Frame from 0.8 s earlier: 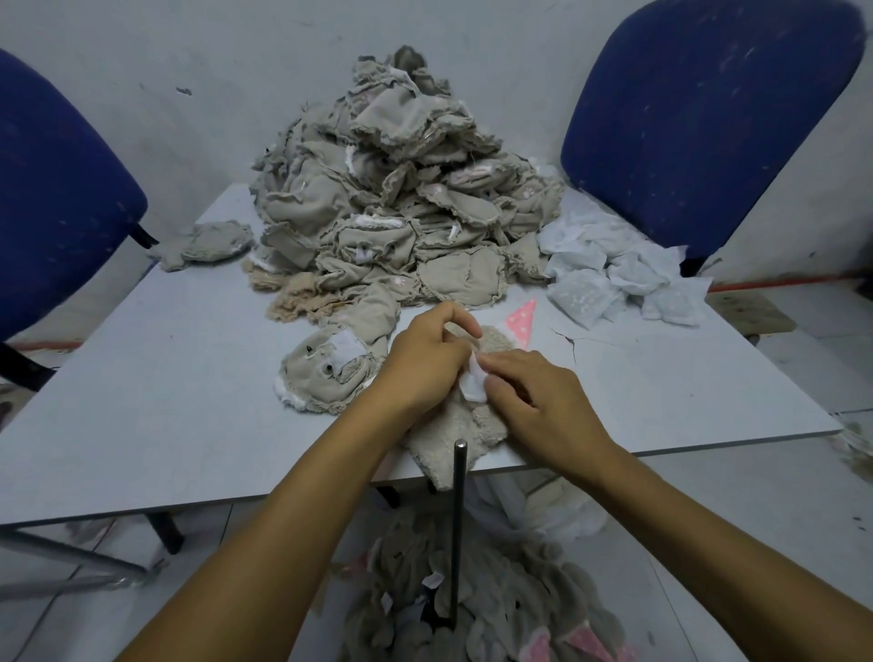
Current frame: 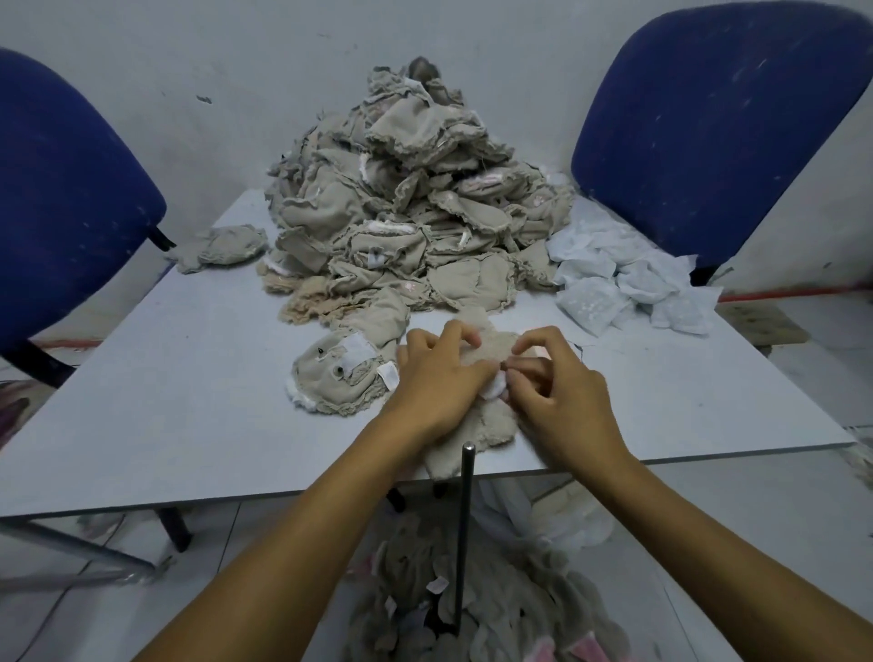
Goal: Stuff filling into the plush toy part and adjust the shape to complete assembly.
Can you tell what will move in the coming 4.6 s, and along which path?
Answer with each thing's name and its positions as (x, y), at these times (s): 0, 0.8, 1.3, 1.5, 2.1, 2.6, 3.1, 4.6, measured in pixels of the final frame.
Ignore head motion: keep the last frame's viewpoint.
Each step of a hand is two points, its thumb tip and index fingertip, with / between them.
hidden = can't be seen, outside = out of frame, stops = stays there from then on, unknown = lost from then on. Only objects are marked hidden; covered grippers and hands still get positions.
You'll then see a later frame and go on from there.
beige plush toy with pink hat: (484, 403) (487, 392) (489, 367) (503, 308) (506, 324) (501, 332) (483, 319) (471, 327)
left hand: (492, 359)/(489, 342) (489, 372)/(499, 323) (483, 349)/(482, 294) (490, 295)/(481, 280) (490, 264)/(488, 259) (490, 285)/(486, 266) (484, 294)/(464, 245) (468, 340)/(470, 314)
right hand: (506, 376)/(509, 356) (516, 352)/(523, 309) (518, 348)/(518, 264) (537, 300)/(539, 249) (549, 285)/(544, 258) (546, 288)/(542, 255) (511, 318)/(533, 243) (507, 343)/(537, 251)

